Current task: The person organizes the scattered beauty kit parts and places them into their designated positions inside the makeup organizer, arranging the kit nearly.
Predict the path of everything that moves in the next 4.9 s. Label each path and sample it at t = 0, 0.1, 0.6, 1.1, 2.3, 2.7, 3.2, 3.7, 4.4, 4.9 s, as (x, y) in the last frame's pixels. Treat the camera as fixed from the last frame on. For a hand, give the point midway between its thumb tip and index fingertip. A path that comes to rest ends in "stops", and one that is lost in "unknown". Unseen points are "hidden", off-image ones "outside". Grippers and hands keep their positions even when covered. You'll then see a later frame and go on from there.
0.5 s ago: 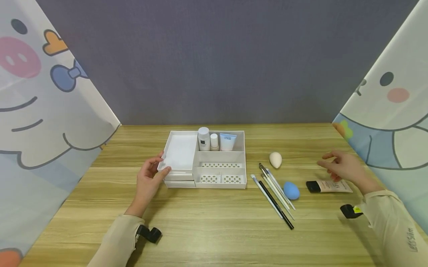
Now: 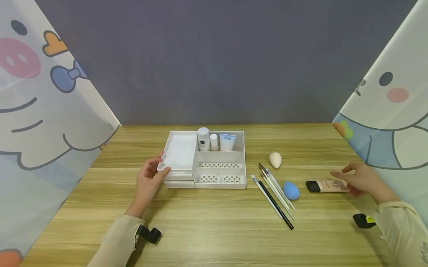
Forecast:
beige BB cream tube with black cap: (328, 186) (328, 186) (325, 188) (323, 182) (312, 163) (305, 154) (288, 148) (272, 145) (260, 140) (253, 138)
right hand: (344, 175) (346, 179) (341, 183) (332, 172) (323, 151) (316, 143) (298, 136) (280, 133) (265, 128) (258, 128)

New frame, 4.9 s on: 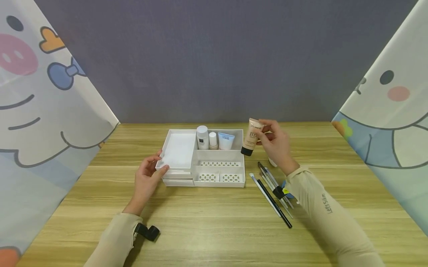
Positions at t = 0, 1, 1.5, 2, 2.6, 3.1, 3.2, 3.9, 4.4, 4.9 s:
beige BB cream tube with black cap: (251, 136) (240, 135) (237, 138) (237, 141) stops
right hand: (257, 126) (246, 128) (242, 132) (240, 137) (240, 140) (240, 139) (241, 139) (264, 136) (273, 137) (278, 146)

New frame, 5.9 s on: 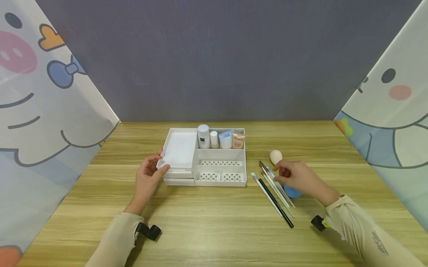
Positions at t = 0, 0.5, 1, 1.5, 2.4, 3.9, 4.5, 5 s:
black makeup pencil: (276, 203) (276, 203) (274, 203) (274, 203) (274, 196) (252, 166) (243, 162) (233, 159)
right hand: (276, 179) (273, 199) (270, 199) (269, 199) (267, 191) (246, 160) (236, 158) (226, 158)

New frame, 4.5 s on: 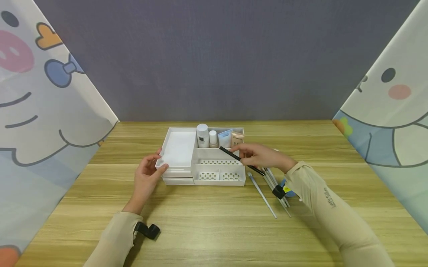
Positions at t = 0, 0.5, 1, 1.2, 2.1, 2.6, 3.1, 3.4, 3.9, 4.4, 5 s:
black makeup pencil: (242, 161) (232, 159) (226, 155) (224, 156) (217, 162) hidden hidden hidden hidden hidden hidden
right hand: (235, 158) (225, 158) (219, 155) (217, 155) (214, 163) (215, 164) (217, 161) (223, 158) (248, 151) (268, 153) (276, 158)

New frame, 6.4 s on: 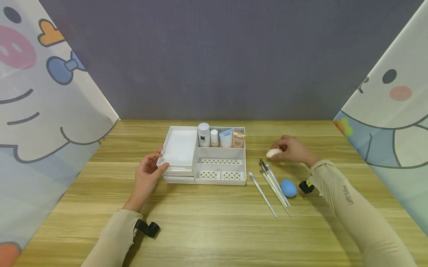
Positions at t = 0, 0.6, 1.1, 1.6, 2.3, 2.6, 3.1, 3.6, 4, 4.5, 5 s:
cream makeup sponge: (274, 153) (271, 148) (262, 150) (248, 154) (231, 159) (225, 163) (215, 167) (209, 171) stops
right hand: (274, 155) (271, 150) (262, 152) (247, 156) (228, 164) (220, 167) (211, 171) (206, 176) (206, 177) (207, 177) (218, 172)

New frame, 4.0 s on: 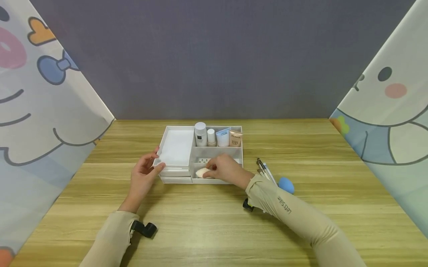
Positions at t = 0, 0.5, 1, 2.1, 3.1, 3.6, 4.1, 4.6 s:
blue makeup sponge: (286, 185) (286, 185) (286, 185) (286, 185) (286, 185) (287, 186) (286, 185) (279, 177)
right hand: (203, 177) (205, 177) (215, 172) (263, 168) (285, 185) (285, 189) (285, 188) (278, 180)

